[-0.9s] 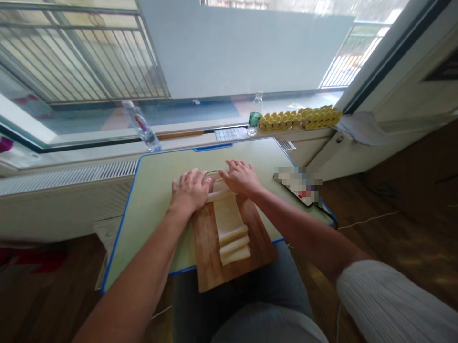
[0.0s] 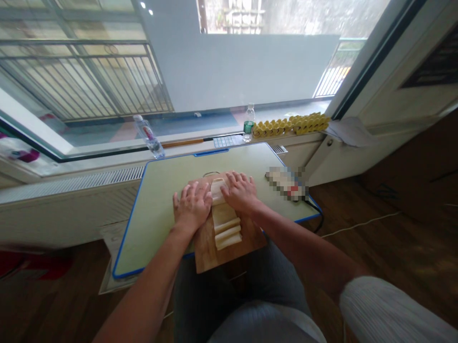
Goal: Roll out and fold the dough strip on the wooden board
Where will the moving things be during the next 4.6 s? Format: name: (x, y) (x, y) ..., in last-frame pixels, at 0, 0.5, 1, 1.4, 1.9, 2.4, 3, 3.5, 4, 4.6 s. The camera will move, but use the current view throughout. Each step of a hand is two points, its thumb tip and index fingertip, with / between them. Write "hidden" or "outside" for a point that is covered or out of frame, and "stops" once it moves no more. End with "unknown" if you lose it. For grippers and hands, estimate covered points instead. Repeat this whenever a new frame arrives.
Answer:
wooden rolling pin: (218, 200) (216, 193) (216, 190) (217, 196) (219, 196) (216, 184) (217, 185) (218, 188) (216, 183) (213, 178)
left hand: (209, 194)/(206, 185) (208, 180)/(204, 173) (206, 174)/(203, 171) (210, 187)/(206, 180) (211, 196)/(206, 184) (210, 172)/(205, 168) (211, 176)/(207, 173) (213, 184)/(207, 178) (210, 173)/(207, 171) (204, 161)/(202, 163)
right hand: (223, 186)/(227, 173) (216, 172)/(224, 167) (214, 168)/(224, 167) (221, 182)/(227, 174) (223, 183)/(229, 176) (215, 165)/(224, 163) (222, 172)/(226, 170) (225, 178)/(229, 174) (220, 169)/(222, 166) (212, 158)/(220, 157)

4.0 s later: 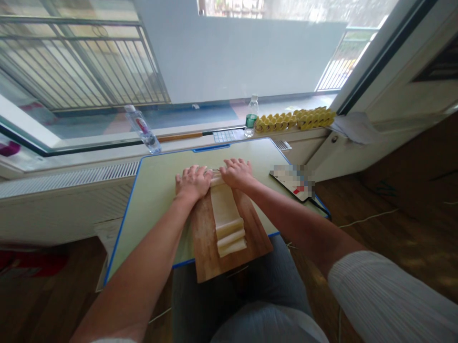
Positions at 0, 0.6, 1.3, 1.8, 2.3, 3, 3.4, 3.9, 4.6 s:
wooden rolling pin: (217, 181) (213, 176) (216, 178) (221, 184) (216, 178) (215, 175) (218, 181) (223, 196) (221, 193)
left hand: (211, 170)/(207, 168) (204, 158)/(202, 160) (208, 167)/(206, 165) (212, 178)/(209, 174) (207, 166)/(207, 165) (205, 159)/(204, 160) (211, 168)/(205, 164) (215, 188)/(212, 178) (213, 199)/(212, 185)
right hand: (221, 167)/(223, 163) (212, 155)/(221, 153) (216, 162)/(224, 158) (224, 174)/(226, 171) unknown

